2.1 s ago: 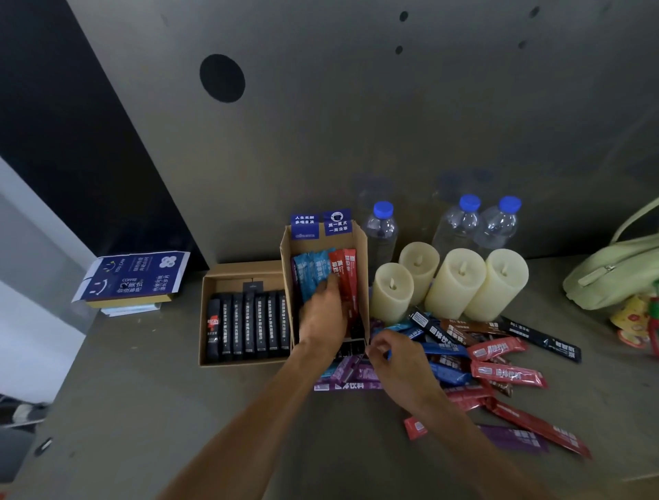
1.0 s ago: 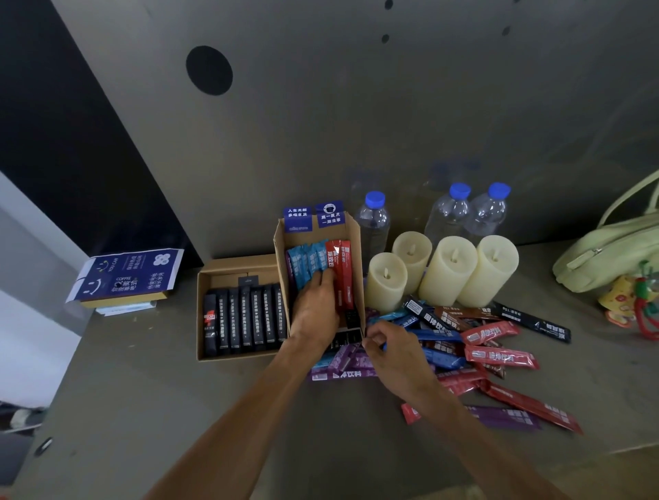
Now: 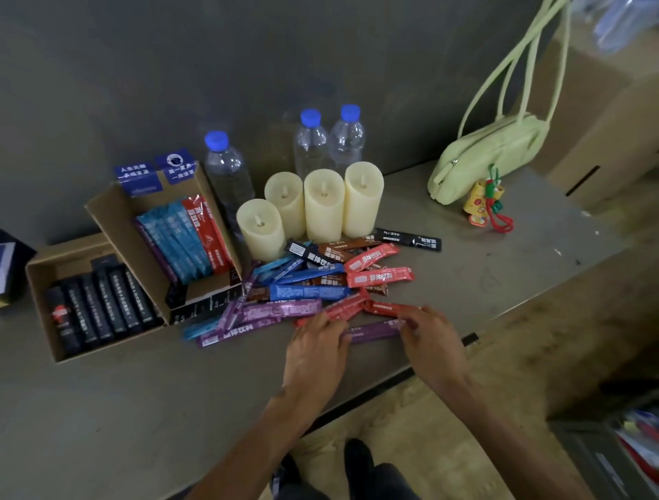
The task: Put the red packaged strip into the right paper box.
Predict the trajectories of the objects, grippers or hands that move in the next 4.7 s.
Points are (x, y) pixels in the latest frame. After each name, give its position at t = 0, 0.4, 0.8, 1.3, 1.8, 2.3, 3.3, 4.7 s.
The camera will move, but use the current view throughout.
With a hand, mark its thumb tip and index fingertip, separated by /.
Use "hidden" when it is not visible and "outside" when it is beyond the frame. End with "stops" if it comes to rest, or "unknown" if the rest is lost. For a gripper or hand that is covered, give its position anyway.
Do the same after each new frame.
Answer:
purple packaged strip: (373, 331) (382, 342) (373, 311) (304, 288) (175, 254) (166, 249) (160, 249) (159, 245)
red packaged strip: (338, 310) (338, 310) (338, 310) (338, 310) (338, 310) (338, 310) (338, 310) (314, 330)
left hand: (352, 330)/(352, 319) (357, 347)/(358, 329) (363, 334)/(363, 331) (291, 328)/(287, 324) (140, 278)/(132, 267) (141, 279)/(137, 269) (137, 289)/(128, 281) (281, 350)/(276, 340)
right hand: (402, 319)/(394, 314) (413, 330)/(409, 327) (405, 292)/(397, 299) (291, 314)/(292, 322) (178, 265)/(177, 266) (174, 257)/(177, 252) (171, 271)/(179, 272) (347, 308)/(340, 323)

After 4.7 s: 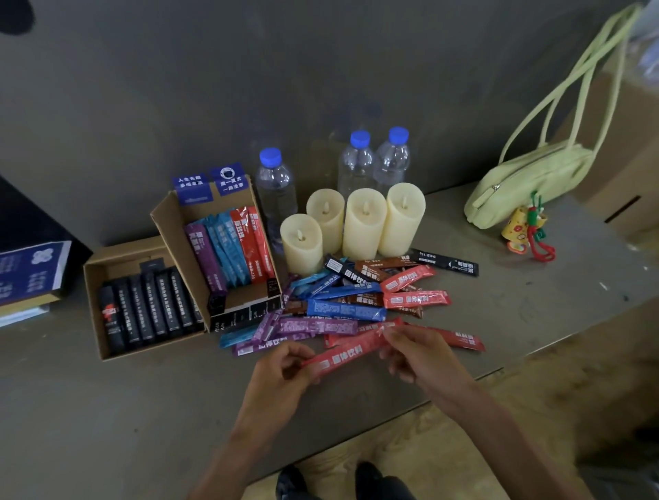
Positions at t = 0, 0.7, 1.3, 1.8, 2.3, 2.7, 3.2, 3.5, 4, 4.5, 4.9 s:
red packaged strip: (350, 349) (326, 346) (287, 332) (236, 257) (232, 249) (234, 248) (229, 249) (225, 250) stops
dark red packaged strip: (451, 338) (451, 338) (451, 338) (451, 338) (451, 338) (451, 338) (451, 338) (451, 338) (451, 338) (457, 342) (483, 326)
left hand: (319, 368)/(314, 357) (290, 357)/(300, 348) (276, 334)/(281, 335) (189, 275)/(175, 273) (182, 267)/(172, 263) (184, 266)/(174, 263) (184, 268)/(173, 265) (180, 276)/(176, 272) (361, 336)/(363, 340) (438, 333)/(436, 323) (464, 332)/(464, 331)
right hand: (387, 330)/(378, 345) (364, 342)/(359, 351) (300, 366)/(299, 362) (223, 283)/(230, 280) (222, 270)/(232, 261) (224, 270)/(226, 262) (224, 275)/(224, 259) (221, 286)/(219, 277) (401, 342)/(395, 338) (480, 340)/(482, 341) (510, 318)/(496, 326)

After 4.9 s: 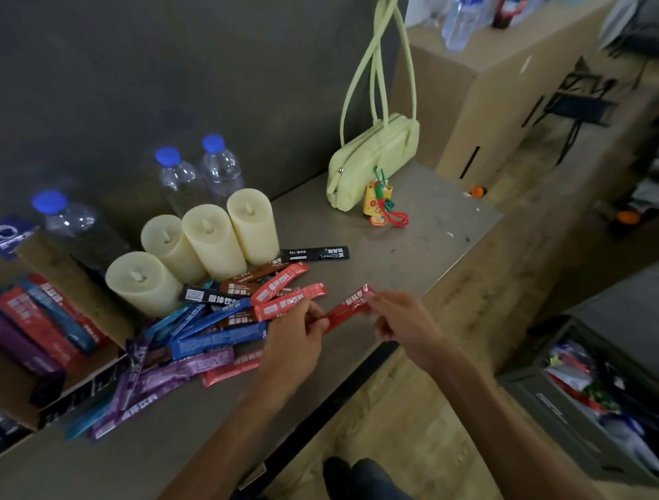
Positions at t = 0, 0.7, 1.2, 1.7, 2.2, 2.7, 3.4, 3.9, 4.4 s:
dark red packaged strip: (345, 309) (167, 331) (31, 338) (48, 315) (48, 311) (53, 318) stops
red packaged strip: (235, 367) (235, 367) (235, 367) (235, 367) (235, 367) (235, 367) (222, 372) (243, 378) (192, 371)
left hand: (330, 321)/(328, 320) (154, 373)/(161, 379) (2, 432)/(1, 406) outside outside (0, 421)/outside (193, 392)/(204, 374) (227, 391)/(224, 376) (201, 400)/(209, 396)
right hand: (368, 293)/(360, 303) (162, 350)/(164, 354) (36, 343)/(38, 354) (55, 333)/(60, 317) (60, 344)/(56, 321) (46, 369)/(47, 363) (266, 364)/(262, 352) (274, 375)/(270, 365) (235, 321)/(221, 328)

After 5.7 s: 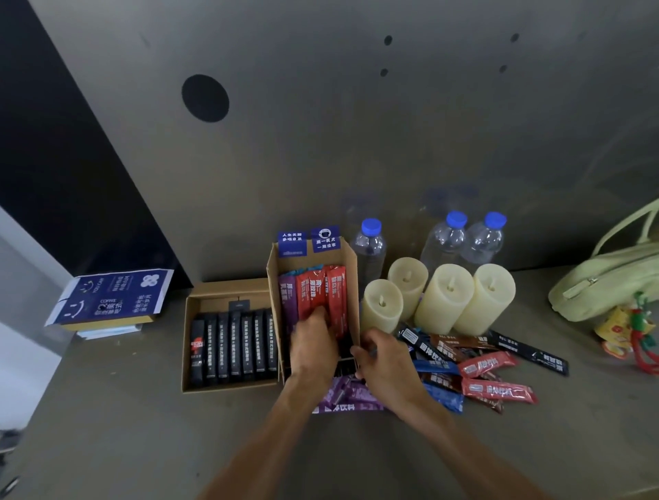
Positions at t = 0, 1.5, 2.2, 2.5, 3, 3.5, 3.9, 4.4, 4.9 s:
red packaged strip: (318, 293) (317, 293) (318, 295) (338, 302) stops
red packaged strip: (498, 391) (498, 391) (498, 391) (498, 391) (509, 392) (520, 400) (512, 394) (441, 374) (334, 355)
left hand: (325, 326)/(331, 320) (333, 335)/(334, 300) (334, 344)/(337, 310) (388, 375)/(388, 362) (487, 397)/(496, 371) (500, 385)/(503, 386) (494, 355)/(491, 359) (453, 382)/(442, 368) (325, 357)/(319, 349)
right hand: (352, 346)/(354, 350) (352, 346)/(356, 348) (359, 360)/(362, 362) (446, 409)/(446, 413) (547, 416)/(546, 415) (555, 396)/(555, 400) (548, 418)/(533, 407) (479, 407)/(469, 396) (351, 384)/(353, 393)

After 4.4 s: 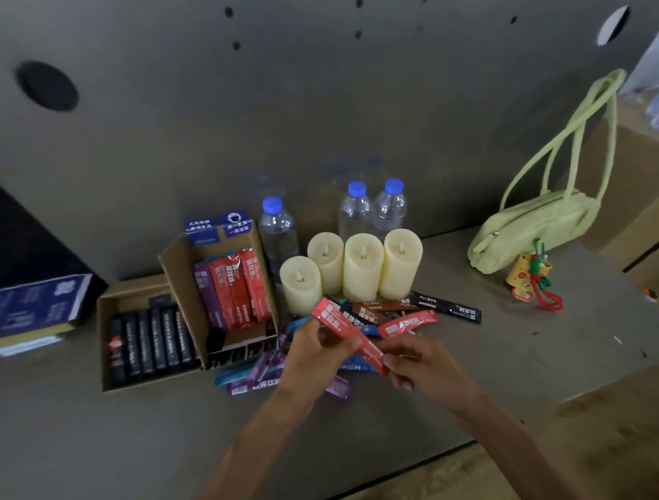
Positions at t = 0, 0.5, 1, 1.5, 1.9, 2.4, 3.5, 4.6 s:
red packaged strip: (350, 336) (239, 333) (224, 289) (223, 291) (235, 283) (239, 281) (241, 274) (242, 288)
left hand: (357, 341)/(348, 330) (231, 335)/(223, 328) (203, 329)/(220, 301) (208, 326)/(223, 300) (240, 334)/(246, 299) (247, 336)/(252, 301) (253, 320)/(253, 295) (403, 329)/(404, 321)
right hand: (385, 361)/(374, 352) (259, 357)/(260, 365) (236, 313)/(237, 310) (262, 330)/(252, 323) (273, 332)/(279, 331) (273, 332)/(279, 331) (271, 333)/(279, 332) (434, 323)/(426, 320)

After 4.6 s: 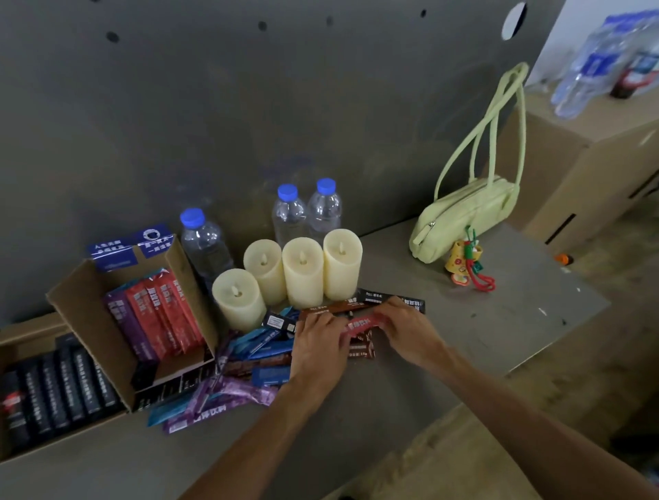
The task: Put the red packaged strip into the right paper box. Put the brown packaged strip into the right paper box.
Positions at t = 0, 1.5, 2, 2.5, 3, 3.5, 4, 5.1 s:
red packaged strip: (360, 325) (144, 344) (158, 317) (156, 305) (157, 322) stops
purple packaged strip: (241, 411) (241, 411) (241, 411) (241, 411) (241, 411) (235, 401) (257, 404) (150, 375)
left hand: (348, 331)/(349, 322) (65, 337)/(39, 317) (74, 325)/(47, 280) (76, 326)/(47, 280) (71, 350)/(23, 307) (219, 419)/(235, 400) (253, 414)/(250, 401) (149, 418)/(157, 407)
right hand: (380, 320)/(373, 318) (158, 372)/(153, 376) (166, 345)/(169, 327) (156, 345)/(166, 317) (161, 370)/(164, 351) (275, 408)/(283, 389) (298, 378)/(293, 393) (172, 377)/(172, 385)

